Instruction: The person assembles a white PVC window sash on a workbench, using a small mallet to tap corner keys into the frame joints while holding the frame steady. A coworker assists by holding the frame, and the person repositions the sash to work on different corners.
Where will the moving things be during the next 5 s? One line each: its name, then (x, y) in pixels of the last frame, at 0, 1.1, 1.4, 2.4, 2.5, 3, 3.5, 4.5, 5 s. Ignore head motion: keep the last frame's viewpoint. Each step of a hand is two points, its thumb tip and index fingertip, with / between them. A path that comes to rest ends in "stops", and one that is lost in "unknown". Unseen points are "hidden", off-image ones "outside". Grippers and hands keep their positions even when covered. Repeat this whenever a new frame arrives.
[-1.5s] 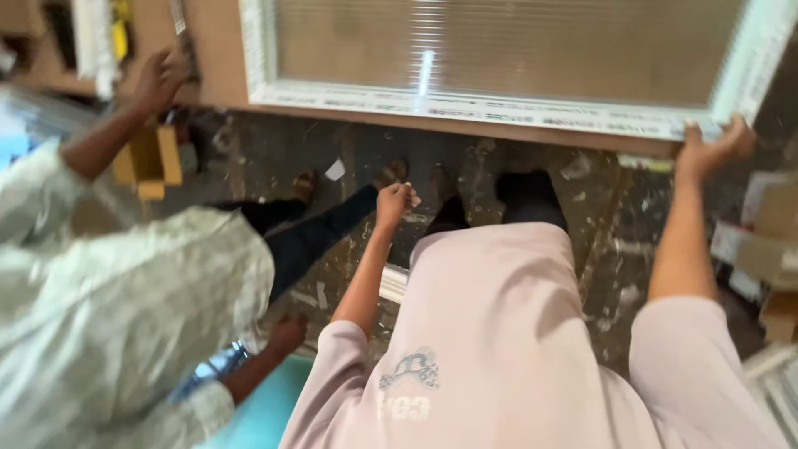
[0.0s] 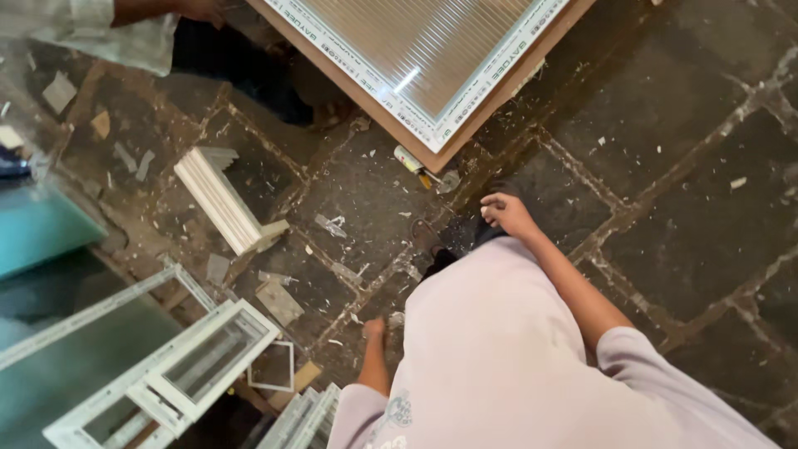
short white PVC glazing bead: hidden outside outside outside outside (492, 21) (492, 34) (506, 51) (503, 54)
left hand: (390, 298)/(392, 312) (470, 191)/(472, 201) (479, 180)/(477, 187) (487, 22)/(437, 26) (475, 24)/(418, 29) (485, 52)/(468, 31) (481, 79)/(469, 62) (481, 100)/(474, 91) (485, 98)/(477, 88)
right hand: (481, 207)/(478, 200) (605, 69)/(599, 69) outside outside outside outside outside outside outside

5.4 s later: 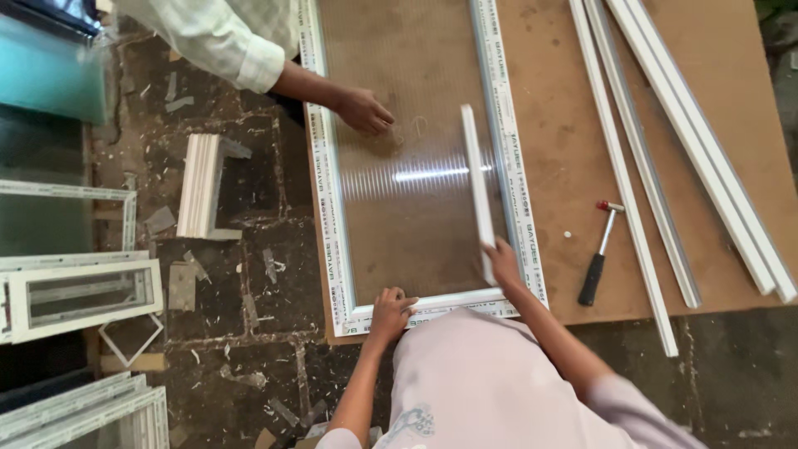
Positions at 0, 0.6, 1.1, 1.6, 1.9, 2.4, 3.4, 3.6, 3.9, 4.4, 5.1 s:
small red-tipped mallet with black grip: (601, 252) (601, 252) (599, 250) (565, 313) (560, 319) (561, 314) (555, 309) (554, 297) (557, 312) (558, 317) (544, 320)
short white PVC glazing bead: (479, 193) (407, 87) hidden hidden hidden hidden hidden hidden hidden hidden hidden
left hand: (414, 311)/(415, 300) (416, 307)/(419, 297) (412, 310)/(416, 299) (414, 308)/(419, 299) (413, 310)/(417, 300) (447, 330)/(432, 297) (506, 315)/(496, 296) (501, 309)/(497, 296) (504, 313)/(497, 296) (501, 313)/(497, 296) (451, 322)/(440, 293)
right hand: (482, 240)/(479, 241) (538, 227)/(554, 216) (581, 266)/(588, 265) (575, 347)/(581, 320) (574, 352)/(580, 325) (578, 347)/(580, 321) (570, 333)/(570, 311) (574, 323)/(574, 300) (568, 339)/(569, 312) (570, 341)/(570, 316) (558, 353)/(560, 326)

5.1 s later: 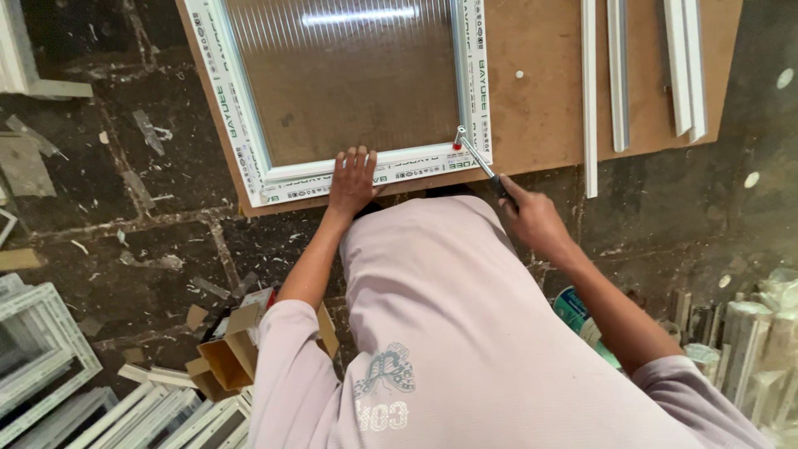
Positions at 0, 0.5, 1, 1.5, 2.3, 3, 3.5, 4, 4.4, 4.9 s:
small red-tipped mallet with black grip: (489, 172) (474, 170) (466, 177) (438, 178) (460, 153) (460, 156) (447, 171) (434, 177) (424, 175) (418, 171)
right hand: (501, 204)/(504, 177) (489, 199)/(491, 174) (477, 208)/(482, 183) (443, 217)/(452, 196) (468, 194)/(476, 174) (466, 193)/(474, 173) (461, 208)/(468, 185) (450, 208)/(457, 184) (442, 207)/(446, 183) (436, 197)/(440, 174)

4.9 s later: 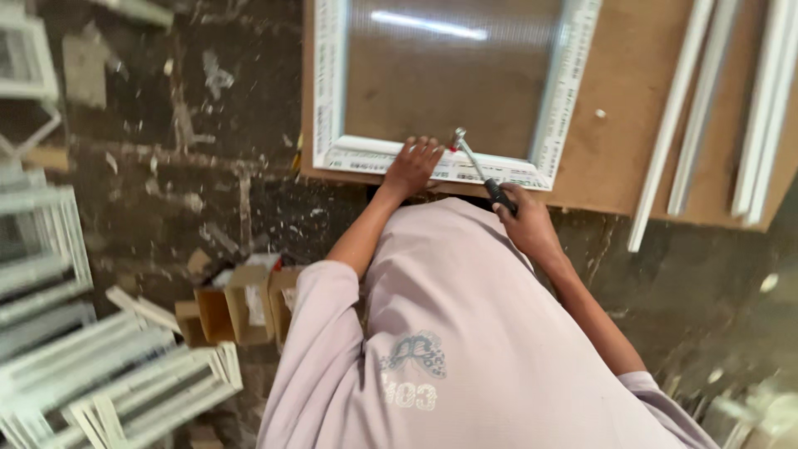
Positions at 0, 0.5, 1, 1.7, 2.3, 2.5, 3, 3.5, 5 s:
small red-tipped mallet with black grip: (483, 176) (377, 156) (377, 152) (381, 158) (381, 161) (380, 160) (379, 157) (376, 158) (414, 154)
left hand: (439, 181)/(442, 146) (425, 168)/(415, 135) (418, 159)/(417, 137) (407, 157)/(404, 134) (415, 165)/(403, 137) (416, 166)/(402, 137) stops
right hand: (494, 205)/(502, 184) (411, 181)/(396, 154) (417, 180)/(400, 156) (414, 185)/(402, 161) (416, 188)/(403, 165) (413, 188)/(401, 165) (415, 191)/(403, 165) (411, 187)/(398, 163) (438, 189)/(436, 161)

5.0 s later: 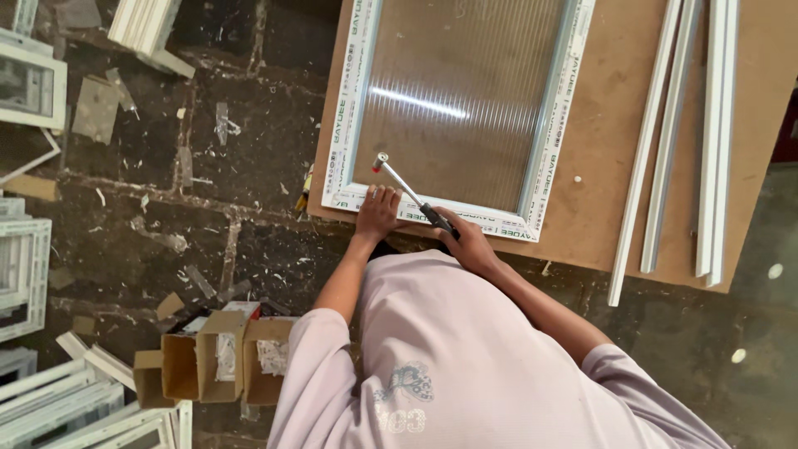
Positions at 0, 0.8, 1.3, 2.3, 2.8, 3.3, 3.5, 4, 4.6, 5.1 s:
small red-tipped mallet with black grip: (416, 200) (475, 152) (411, 166) (461, 82) (414, 173) (474, 148) (489, 142) (484, 90) (416, 174) (490, 170)
left hand: (412, 219)/(397, 190) (443, 222)/(426, 192) (449, 217)/(428, 190) (436, 205)/(432, 194) (440, 213)/(431, 198) (444, 225)/(432, 195) (445, 224)/(431, 194) (447, 221)/(434, 191) (452, 222)/(439, 189) (444, 225)/(433, 193)
right hand: (438, 232)/(436, 207) (495, 161)/(495, 173) (430, 173)/(439, 176) (465, 93)/(465, 112) (435, 179)/(447, 175) (487, 157)/(502, 171) (501, 153)/(513, 171) (491, 96)/(495, 119) (438, 182)/(453, 176) (507, 187)/(522, 201)

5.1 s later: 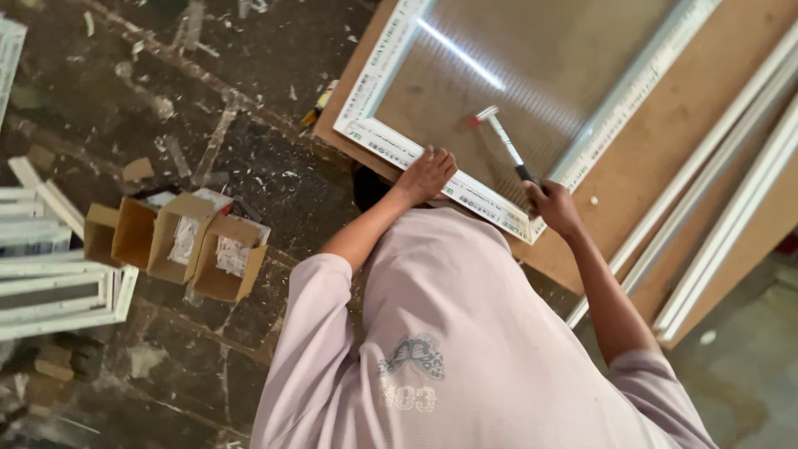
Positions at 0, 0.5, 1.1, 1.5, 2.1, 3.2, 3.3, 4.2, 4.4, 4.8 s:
small red-tipped mallet with black grip: (515, 158) (539, 244) (581, 237) (519, 248) (517, 247) (503, 216) (513, 214) (521, 225) (506, 222) (511, 226)
left hand: (446, 196)/(448, 160) (442, 199)/(446, 168) (440, 200)/(445, 168) (441, 197)/(444, 168) (440, 197)/(443, 165) (447, 215)/(450, 211) (444, 220)/(444, 217) (439, 197)/(447, 173) stops
right hand: (525, 182)/(532, 201) (533, 281)/(553, 259) (556, 273)/(585, 255) (514, 284)/(529, 262) (509, 278)/(524, 259) (503, 257)/(513, 235) (511, 251)/(523, 231) (514, 262)/(528, 244) (509, 254)/(524, 231) (512, 264)/(521, 243)

